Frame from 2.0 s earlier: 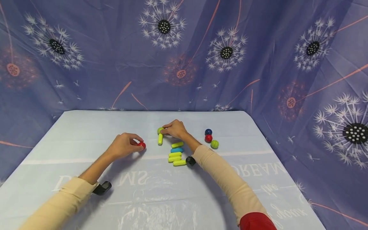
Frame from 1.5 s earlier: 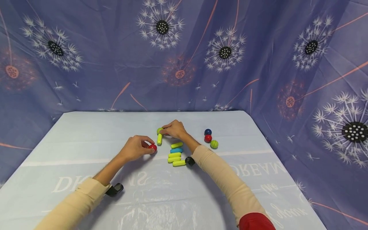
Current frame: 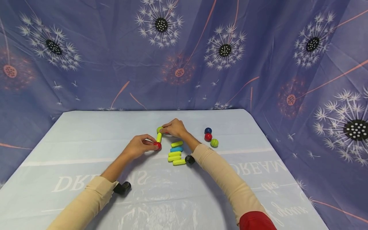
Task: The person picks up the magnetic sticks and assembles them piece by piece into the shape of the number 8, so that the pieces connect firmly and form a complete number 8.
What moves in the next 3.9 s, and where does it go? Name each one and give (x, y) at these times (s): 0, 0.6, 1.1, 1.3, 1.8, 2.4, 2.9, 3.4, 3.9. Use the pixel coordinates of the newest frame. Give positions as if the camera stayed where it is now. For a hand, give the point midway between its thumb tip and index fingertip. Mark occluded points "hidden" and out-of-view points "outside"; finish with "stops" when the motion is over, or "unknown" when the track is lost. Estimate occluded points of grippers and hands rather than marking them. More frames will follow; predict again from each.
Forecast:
right hand: (160, 129) (160, 129) (160, 129) (160, 129) (163, 127) (175, 131) (176, 131) (177, 130) (181, 133)

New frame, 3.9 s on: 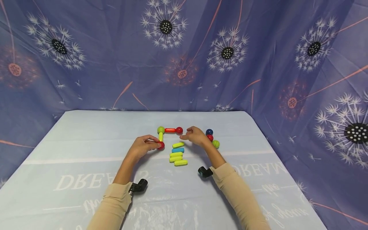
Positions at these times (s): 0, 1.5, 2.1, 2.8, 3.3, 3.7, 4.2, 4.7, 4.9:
yellow-green magnetic stick: (178, 145) (179, 145) (178, 144) (178, 143) (175, 140) (171, 140) (171, 142) stops
right hand: (183, 134) (180, 145) (179, 145) (179, 145) (176, 142) (171, 142) (171, 144) stops

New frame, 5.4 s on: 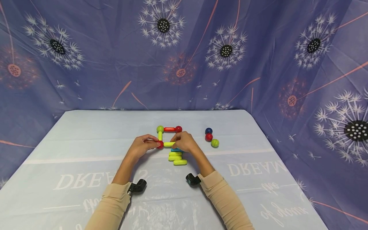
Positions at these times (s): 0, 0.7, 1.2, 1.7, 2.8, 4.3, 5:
right hand: (171, 146) (171, 144) (172, 143) (173, 145) (178, 150) (178, 152) (179, 146)

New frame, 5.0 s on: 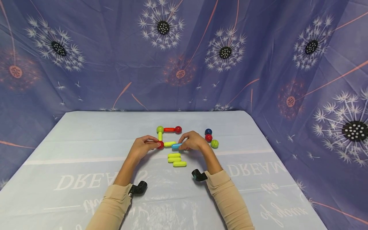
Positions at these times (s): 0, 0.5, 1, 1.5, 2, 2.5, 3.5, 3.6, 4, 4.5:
right hand: (178, 147) (180, 145) (180, 144) (180, 145) (177, 151) (179, 147) (213, 137) (214, 139) (214, 142) (214, 143)

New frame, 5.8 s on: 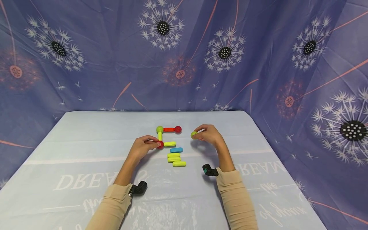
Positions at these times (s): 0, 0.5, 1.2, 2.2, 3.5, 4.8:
lime green magnetic ball: (194, 135) (186, 139) (182, 143) (179, 144) stops
right hand: (193, 135) (184, 139) (180, 143) (177, 144) (175, 153) (176, 153)

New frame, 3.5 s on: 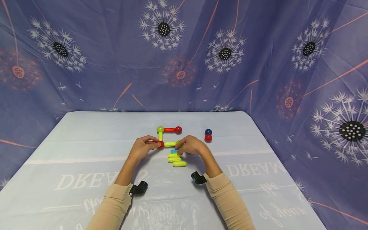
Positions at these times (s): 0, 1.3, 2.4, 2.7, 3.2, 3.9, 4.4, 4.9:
light blue magnetic stick: (175, 151) (174, 152) (175, 145) (177, 141) (179, 138) (179, 130) stops
right hand: (176, 153) (176, 154) (176, 147) (177, 143) (178, 140) (177, 131) stops

